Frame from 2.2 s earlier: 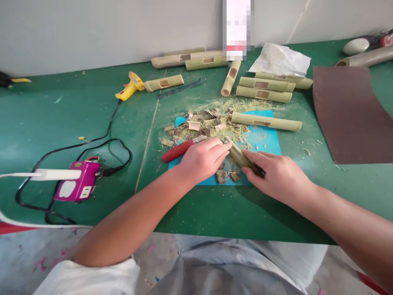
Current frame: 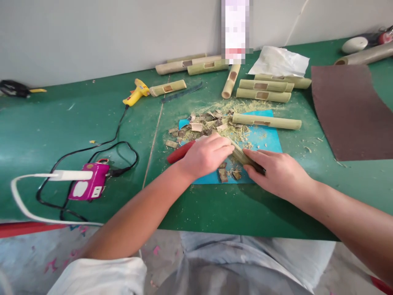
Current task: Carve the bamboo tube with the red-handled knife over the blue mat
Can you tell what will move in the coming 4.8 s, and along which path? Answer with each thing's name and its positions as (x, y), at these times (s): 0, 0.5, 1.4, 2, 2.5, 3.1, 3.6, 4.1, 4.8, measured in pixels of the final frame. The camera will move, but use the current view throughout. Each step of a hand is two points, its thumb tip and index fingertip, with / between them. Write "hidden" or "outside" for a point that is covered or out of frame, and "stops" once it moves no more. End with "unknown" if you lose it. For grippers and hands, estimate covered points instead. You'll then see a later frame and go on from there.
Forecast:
left hand: (234, 156)/(236, 156) (234, 157)/(237, 157) (231, 152)/(234, 153) (227, 146)/(228, 146) (231, 153)/(231, 155) (228, 149)/(230, 152) (229, 148)/(228, 153) (236, 153)/(235, 158) (232, 150)/(233, 152)

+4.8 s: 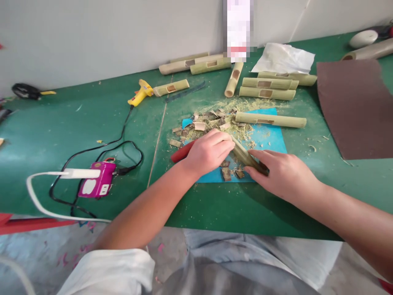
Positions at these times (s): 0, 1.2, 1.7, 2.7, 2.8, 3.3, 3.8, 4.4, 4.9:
left hand: (235, 150)/(236, 152) (225, 142)/(228, 138) (226, 156)/(231, 152) (228, 165)/(234, 162) (232, 165)/(235, 162) (231, 165)/(235, 163) (230, 165)/(234, 164) (230, 161)/(232, 164) (229, 161)/(232, 163)
right hand: (250, 167)/(250, 162) (267, 158)/(262, 151) (251, 161)/(247, 150) (250, 161)/(246, 158) stops

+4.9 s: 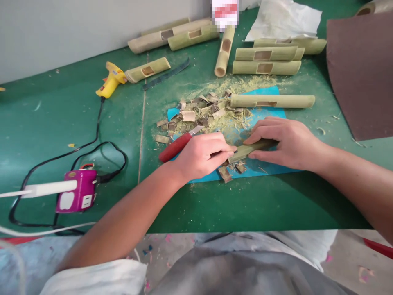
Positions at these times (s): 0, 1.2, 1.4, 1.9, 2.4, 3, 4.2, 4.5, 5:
green bamboo tube: (249, 148) (247, 150) (249, 149) (247, 150) (258, 145) (247, 149) stops
left hand: (228, 156)/(231, 157) (228, 162)/(230, 158) (229, 161)/(232, 157) (229, 162)/(230, 158) (230, 155)/(233, 149) (221, 136)/(223, 129) (234, 152)/(240, 141) (233, 151)/(240, 143) (223, 138)/(226, 135)
right hand: (251, 153)/(248, 148) (251, 154)/(247, 147) (250, 153)/(247, 146) (250, 154)/(246, 147) (267, 148)/(265, 141) (250, 158)/(268, 164) (248, 160)/(262, 165) (248, 160)/(264, 164) (252, 158)/(262, 159)

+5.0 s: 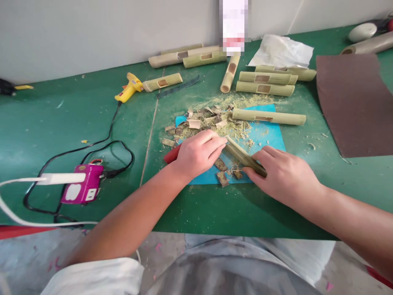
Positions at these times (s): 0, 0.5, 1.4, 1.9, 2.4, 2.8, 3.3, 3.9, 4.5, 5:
small dark folded sandpaper strip: hidden hidden hidden hidden (200, 139) (208, 138) (209, 142) (211, 146) (215, 151) (215, 152)
left hand: (224, 145)/(226, 143) (227, 150)/(231, 151) (232, 157)/(233, 158) (230, 155)/(232, 157) (214, 133)/(216, 131) (213, 133)/(215, 131) (217, 144)/(219, 144) (218, 147)/(220, 142) (221, 155)/(220, 152) (221, 154)/(218, 155)
right hand: (249, 165)/(258, 167) (247, 167)/(257, 167) (247, 167)/(256, 170) (246, 167)/(256, 170) (246, 167)/(258, 169) (247, 167)/(256, 166) (256, 160)/(254, 155) (251, 161)/(244, 152) stops

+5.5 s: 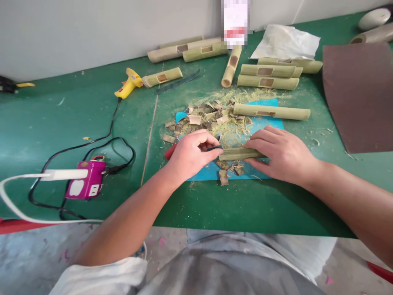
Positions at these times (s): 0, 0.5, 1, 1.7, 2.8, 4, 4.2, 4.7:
green bamboo tube: (244, 153) (245, 155) (244, 158) (246, 157) (246, 149) (248, 147) (249, 148) (250, 141)
small dark folded sandpaper strip: (214, 147) (216, 147) (217, 153) (222, 151) (217, 143) (220, 140) (223, 142) (237, 153)
left hand: (222, 151)/(218, 150) (223, 151)/(222, 150) (224, 155)/(223, 156) (230, 152)/(230, 155) (225, 147)/(227, 137) (225, 138)/(227, 129) (228, 144)/(230, 132) (235, 156)/(242, 140)
right hand: (248, 157)/(246, 151) (247, 159)/(246, 151) (246, 161)/(243, 157) (244, 159)/(245, 157) (248, 154)/(245, 147) (246, 154)/(247, 142) (244, 154)/(243, 141) (245, 157)/(241, 155)

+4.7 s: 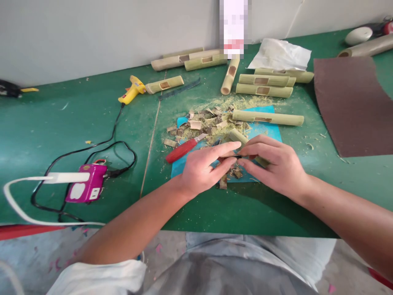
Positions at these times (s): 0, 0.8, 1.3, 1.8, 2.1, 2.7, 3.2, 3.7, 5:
green bamboo tube: (246, 143) (246, 143) (246, 143) (246, 143) (246, 143) (246, 143) (246, 143) (246, 143) (243, 153)
small dark folded sandpaper strip: (236, 157) (241, 155) (238, 156) (238, 158) (239, 157) (236, 151) (239, 157) (240, 161) (216, 142)
left hand: (234, 159)/(240, 145) (234, 156)/(237, 157) (237, 160)/(238, 158) (235, 160)/(236, 161) (234, 160)/(236, 162) (229, 152)/(231, 152) (237, 160)/(232, 163) (238, 164)/(237, 165) (222, 141)/(226, 139)
right hand: (243, 160)/(239, 158) (243, 157)/(241, 159) (244, 155)/(243, 160) (243, 157)/(243, 162) (241, 160)/(241, 162) (244, 161)/(242, 158) (248, 157)/(246, 163) (245, 163)/(243, 168) (249, 160)/(241, 149)

